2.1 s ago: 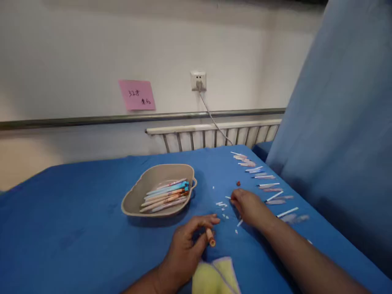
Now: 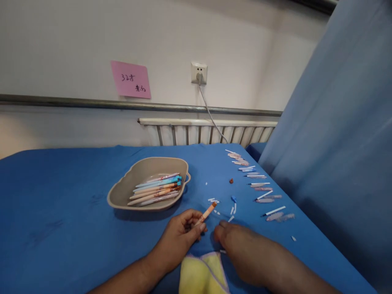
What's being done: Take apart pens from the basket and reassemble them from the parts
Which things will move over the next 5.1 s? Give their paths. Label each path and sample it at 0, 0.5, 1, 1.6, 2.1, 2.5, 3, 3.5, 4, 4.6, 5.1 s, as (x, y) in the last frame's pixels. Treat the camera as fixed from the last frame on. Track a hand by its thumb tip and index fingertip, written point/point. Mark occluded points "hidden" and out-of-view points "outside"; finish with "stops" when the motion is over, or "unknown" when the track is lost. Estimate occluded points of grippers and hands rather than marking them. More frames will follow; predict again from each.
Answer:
dark blue pen push cap: (233, 199) hidden hidden hidden hidden hidden hidden (219, 199) (218, 199) (220, 198) (219, 205)
small white pen mechanism part: hidden (221, 206) (219, 205) (218, 206) (217, 201) (217, 208) (214, 200) (217, 203) hidden hidden hidden
left hand: (209, 226)/(207, 224) (209, 225)/(207, 224) (208, 227)/(209, 226) (207, 225)/(210, 225) (206, 221)/(210, 227) (207, 221)/(210, 227) (205, 215)/(206, 221) (208, 220)/(209, 222) (207, 219)/(208, 224) (207, 219)/(208, 223) (208, 223)/(209, 225)
right hand: (238, 256)/(219, 249) (221, 200)/(224, 203) (220, 199)/(223, 203) (219, 204)/(221, 208) (219, 202)/(218, 211) (218, 203)/(218, 209) (232, 197)/(233, 196) (222, 197)/(221, 195) (220, 201)/(219, 197) (222, 200)/(220, 196) (220, 205)/(223, 208)

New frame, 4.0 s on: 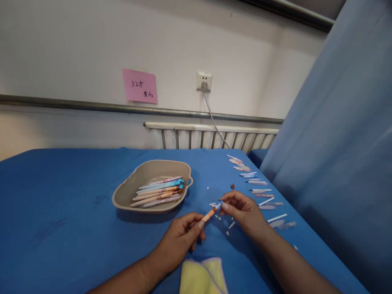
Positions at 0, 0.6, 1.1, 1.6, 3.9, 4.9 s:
peach pen with orange collar: (206, 217) (207, 218) (207, 221) (206, 219) hidden (163, 179)
dark blue pen push cap: (220, 203) (222, 202) (221, 209) (222, 206) hidden (183, 175)
right hand: (222, 205)/(221, 201) (224, 204)/(222, 200) (222, 209)/(225, 213) (226, 202)/(219, 201) (245, 183)/(235, 191) (217, 209)/(223, 227)

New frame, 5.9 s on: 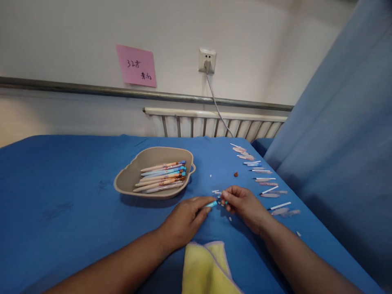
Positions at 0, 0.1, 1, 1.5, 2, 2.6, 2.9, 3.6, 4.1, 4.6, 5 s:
light blue pen: (210, 205) (210, 204) (205, 202) (204, 220) (207, 204) stops
turquoise pen push cap: (223, 202) (223, 200) (224, 211) (224, 211) (224, 211) (224, 211) (224, 211) (224, 211) (224, 211) (223, 203) (222, 198)
small white plastic tube: hidden hidden hidden hidden (224, 200) (238, 184) (228, 192) (219, 201) (218, 202) (217, 197) (217, 197)
left hand: (212, 209)/(222, 201) (212, 208)/(220, 201) (205, 208)/(212, 201) (200, 223)/(210, 216) (209, 210)/(214, 207) (209, 206)/(213, 203) (210, 207)/(215, 205) (212, 210)/(217, 208) (213, 211)/(218, 209) (209, 206)/(215, 202) (210, 207)/(215, 206)
right hand: (221, 191)/(224, 200) (222, 191)/(223, 199) (240, 218)/(236, 218) (241, 219)/(237, 220) (224, 204)/(226, 203) (237, 184)/(237, 183) (230, 188)/(232, 191) (221, 198)/(222, 201) (218, 201)/(220, 206) (221, 217)/(219, 215) (223, 192)/(222, 195)

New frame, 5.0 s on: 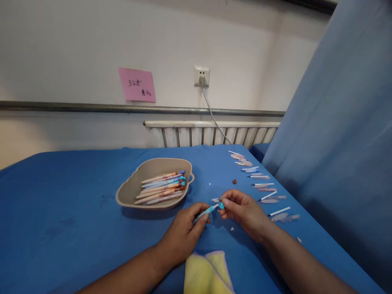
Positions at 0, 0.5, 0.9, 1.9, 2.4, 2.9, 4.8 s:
left hand: (210, 216)/(215, 215) (210, 216)/(214, 218) (211, 217)/(215, 216) (210, 215)/(214, 214) (211, 217)/(215, 216) (211, 220)/(216, 221) (171, 183)/(171, 185)
right hand: (221, 200)/(221, 204) (221, 197)/(222, 203) (224, 200)/(222, 204) (225, 200)/(220, 196) (222, 204)/(219, 201) (222, 210)/(215, 206) (249, 176)/(238, 184)

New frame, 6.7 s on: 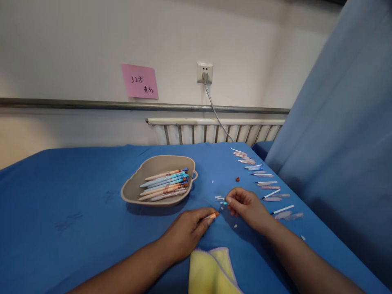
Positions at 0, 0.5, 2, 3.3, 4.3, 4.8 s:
turquoise pen push cap: (225, 203) (220, 214) (231, 224) stops
small white plastic tube: hidden hidden hidden (220, 207) (233, 197) (221, 207)
left hand: (215, 218)/(222, 223) (210, 213)/(214, 215) (212, 217)/(217, 213) stops
right hand: (225, 198)/(227, 203) (221, 215)/(223, 215) (240, 202)/(239, 203) (224, 206)/(224, 209) (234, 188)/(235, 196) (224, 205)/(222, 209)

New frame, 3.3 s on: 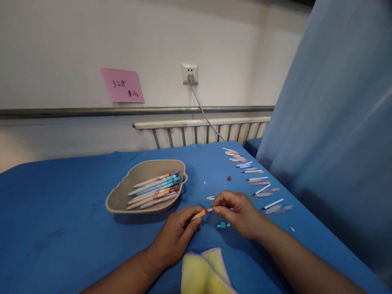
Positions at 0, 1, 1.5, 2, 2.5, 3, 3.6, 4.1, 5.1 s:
turquoise pen push cap: (222, 225) (222, 225) (222, 225) (222, 225) (222, 225) (222, 225) (222, 224) (218, 203) (216, 210)
small white plastic tube: (211, 210) (222, 198) (212, 209) (212, 213) (212, 213) (210, 209) (209, 205) (210, 208) hidden
left hand: (203, 220)/(208, 216) (203, 220)/(210, 215) (203, 220)/(210, 215) (204, 223)/(212, 219) (205, 223)/(214, 218) (205, 223)/(211, 225) (202, 218)/(206, 214) (203, 219)/(208, 218) (204, 222)/(209, 227)
right hand: (214, 208)/(215, 212) (222, 189)/(225, 197) (215, 207)/(213, 211) (217, 211)/(216, 216) (216, 211)/(215, 217) (208, 209)/(215, 212) (225, 233)/(222, 226) (216, 206)/(217, 206) (213, 213)/(213, 212)

